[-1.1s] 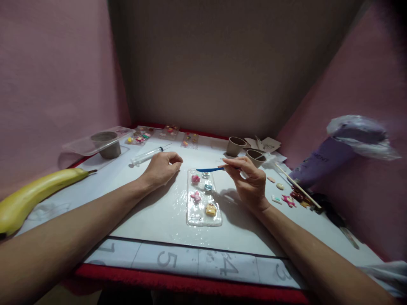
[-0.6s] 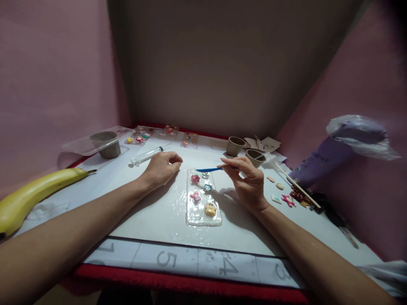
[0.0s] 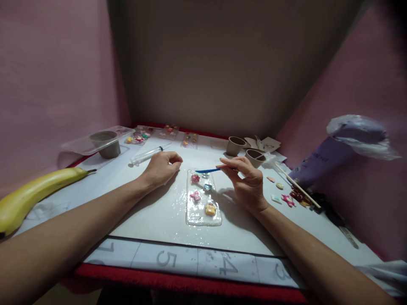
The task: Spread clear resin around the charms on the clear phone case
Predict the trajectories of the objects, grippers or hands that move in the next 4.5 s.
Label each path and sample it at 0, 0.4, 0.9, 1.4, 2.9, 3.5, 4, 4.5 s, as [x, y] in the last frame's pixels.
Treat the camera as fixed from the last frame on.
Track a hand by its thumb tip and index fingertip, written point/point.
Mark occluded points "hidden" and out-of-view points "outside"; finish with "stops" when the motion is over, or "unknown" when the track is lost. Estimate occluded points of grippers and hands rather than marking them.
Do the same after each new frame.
right hand: [223, 167]/[220, 159] [221, 168]/[218, 160] [223, 167]/[219, 161] [223, 168]/[219, 163] [221, 169]/[216, 166] [220, 170]/[214, 166] stops

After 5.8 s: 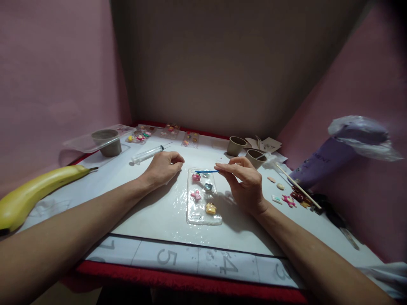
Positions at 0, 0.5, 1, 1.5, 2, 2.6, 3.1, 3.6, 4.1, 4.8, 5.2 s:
blue plastic spatula: [209, 171] [210, 170] [211, 171] [210, 172] [211, 171] [210, 172] [215, 173] [218, 176] [217, 174] [214, 177] [212, 178]
right hand: [222, 169]/[214, 166] [222, 169]/[215, 165] [223, 169]/[216, 166] [222, 169]/[216, 167] [223, 169]/[217, 166] [223, 170]/[217, 168] [229, 168]/[223, 162] [231, 168]/[225, 160] [231, 167]/[225, 160] [227, 171]/[221, 166] [225, 173]/[217, 168]

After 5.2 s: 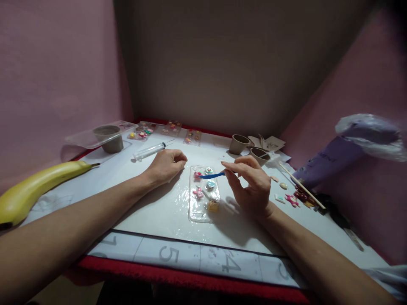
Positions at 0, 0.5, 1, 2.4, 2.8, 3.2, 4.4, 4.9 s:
blue plastic spatula: [215, 175] [219, 182] [226, 178] [223, 185] [221, 186] [219, 188] [219, 167] [216, 168]
right hand: [228, 171]/[221, 165] [232, 172]/[225, 162] [238, 164]/[234, 156] [234, 169]/[226, 165] [232, 170]/[224, 167] [229, 171]/[222, 168] [235, 161]/[230, 151] [232, 163]/[225, 154]

